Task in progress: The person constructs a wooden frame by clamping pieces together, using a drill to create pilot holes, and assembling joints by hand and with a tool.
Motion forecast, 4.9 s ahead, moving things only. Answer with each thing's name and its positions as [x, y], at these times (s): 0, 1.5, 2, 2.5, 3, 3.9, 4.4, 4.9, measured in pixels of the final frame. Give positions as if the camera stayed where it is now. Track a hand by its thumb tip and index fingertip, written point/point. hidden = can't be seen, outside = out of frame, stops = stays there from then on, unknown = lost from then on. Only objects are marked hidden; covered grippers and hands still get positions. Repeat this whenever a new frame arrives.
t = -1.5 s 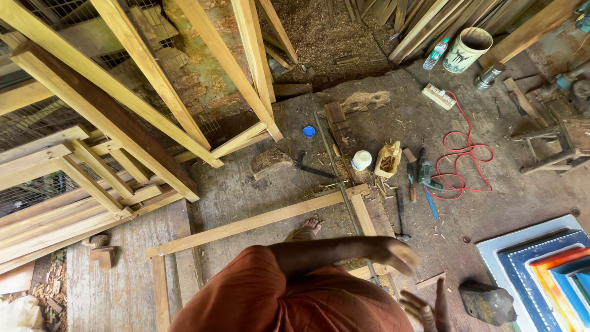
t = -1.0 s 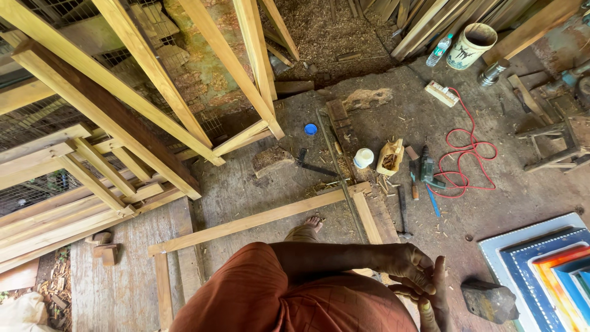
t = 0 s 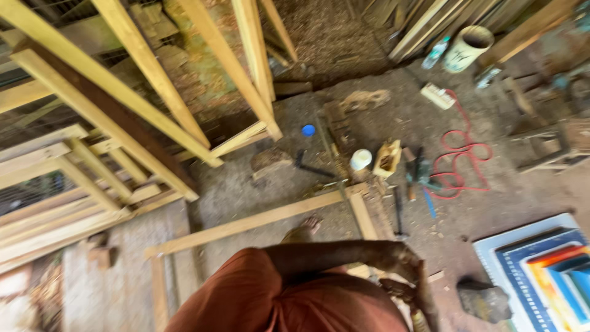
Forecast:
long metal bar clamp: [348, 205] [348, 205] [348, 205] [348, 205] [348, 205] [348, 205] [348, 205] [346, 226]
left hand: [413, 290]/[418, 291] [422, 288]/[423, 289] [429, 282]/[427, 281] [440, 290]/[435, 285] [417, 277]/[416, 279] [368, 249]/[361, 249] unknown
right hand: [426, 259]/[399, 260] [429, 292]/[438, 260] [429, 296]/[470, 271] [400, 283]/[460, 263] [410, 298]/[447, 283] outside [370, 320]/[368, 324] [378, 315]/[372, 314]

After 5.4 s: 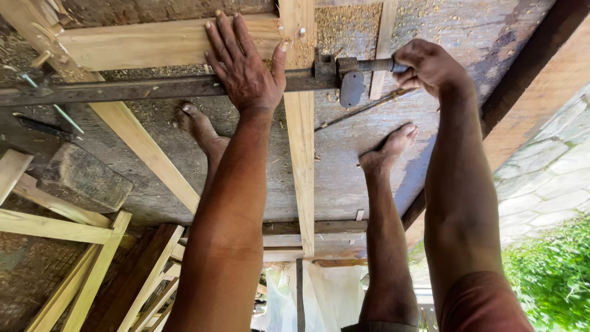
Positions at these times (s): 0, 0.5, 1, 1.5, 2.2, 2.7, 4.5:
long metal bar clamp: [171, 88] [165, 88] [134, 89] [184, 81] [193, 163] [361, 118] [355, 168]
left hand: [282, 44]/[234, 16] [287, 43]/[237, 14] [191, 73]/[149, 94] [122, 73]/[142, 69] [224, 158]/[234, 154] [364, 134]/[357, 133] [303, 145]/[284, 140]
right hand: [397, 55]/[395, 61] [353, 52]/[364, 55] [350, 47]/[352, 45] [376, 66]/[372, 57] [415, 129]/[420, 126] [415, 135]/[417, 131] [428, 228]/[428, 217]

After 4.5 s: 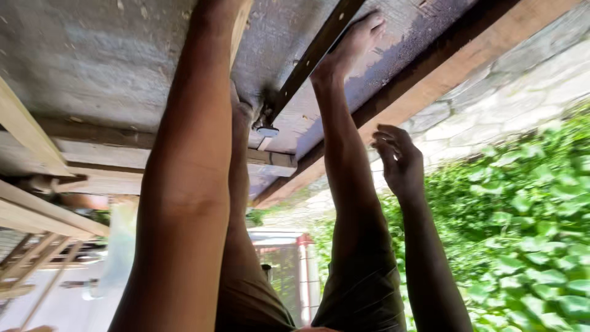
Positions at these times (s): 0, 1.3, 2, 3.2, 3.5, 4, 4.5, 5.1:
long metal bar clamp: [327, 37] [323, 51] stops
rectangular wooden frame: [28, 129] outside outside [79, 238] [121, 274] [192, 298] [31, 329] outside
right hand: [381, 150]/[383, 138] outside outside outside outside outside outside outside

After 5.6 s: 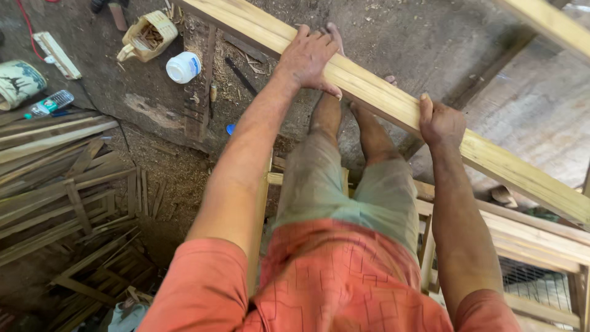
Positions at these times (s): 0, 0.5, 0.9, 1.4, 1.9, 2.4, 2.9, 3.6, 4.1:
rectangular wooden frame: [373, 94] [345, 99] [354, 90] [305, 65] [287, 60] outside [302, 63] [312, 65] [309, 61]
left hand: [338, 106]/[333, 42] [319, 90]/[320, 62] [329, 73]/[324, 55] [263, 32]/[247, 28] [265, 34]/[231, 30] [264, 38]/[234, 33] [271, 40]/[241, 38] [288, 39]/[281, 53] [282, 33]/[275, 48]
right hand: [425, 100]/[428, 114] [370, 112]/[389, 107] [381, 96]/[392, 95] unknown

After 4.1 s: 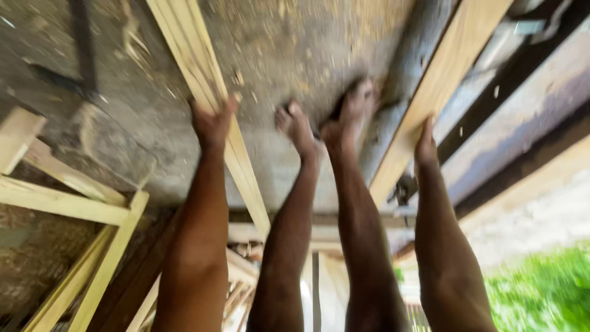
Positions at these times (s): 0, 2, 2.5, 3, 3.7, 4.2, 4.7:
long metal bar clamp: [498, 90] [498, 90] [498, 90] [498, 90] [513, 73] [344, 126] [243, 115]
rectangular wooden frame: [230, 134] [421, 128] [410, 148] [429, 121] stops
left hand: [235, 84]/[205, 68] [344, 4]/outside unknown
right hand: [410, 93]/[411, 95] [408, 69]/[472, 36] [408, 77]/[455, 51] [467, 113]/[502, 103] [435, 178]/[444, 172] [391, 196]/[396, 181] [362, 148]/[356, 125]

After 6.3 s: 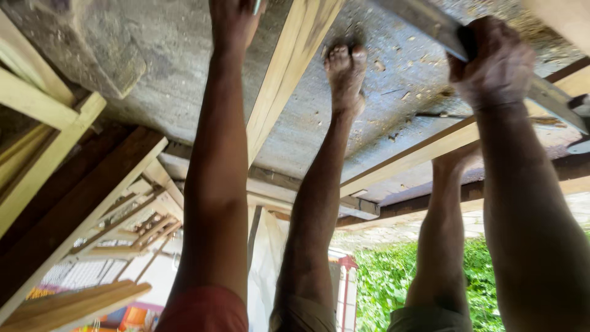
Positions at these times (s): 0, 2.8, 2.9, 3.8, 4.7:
long metal bar clamp: [419, 17] [573, 99] outside [575, 126] [518, 77]
left hand: [261, 1]/outside [367, 51]/[359, 52] [367, 62]/[364, 49] [362, 53]/[326, 40] outside

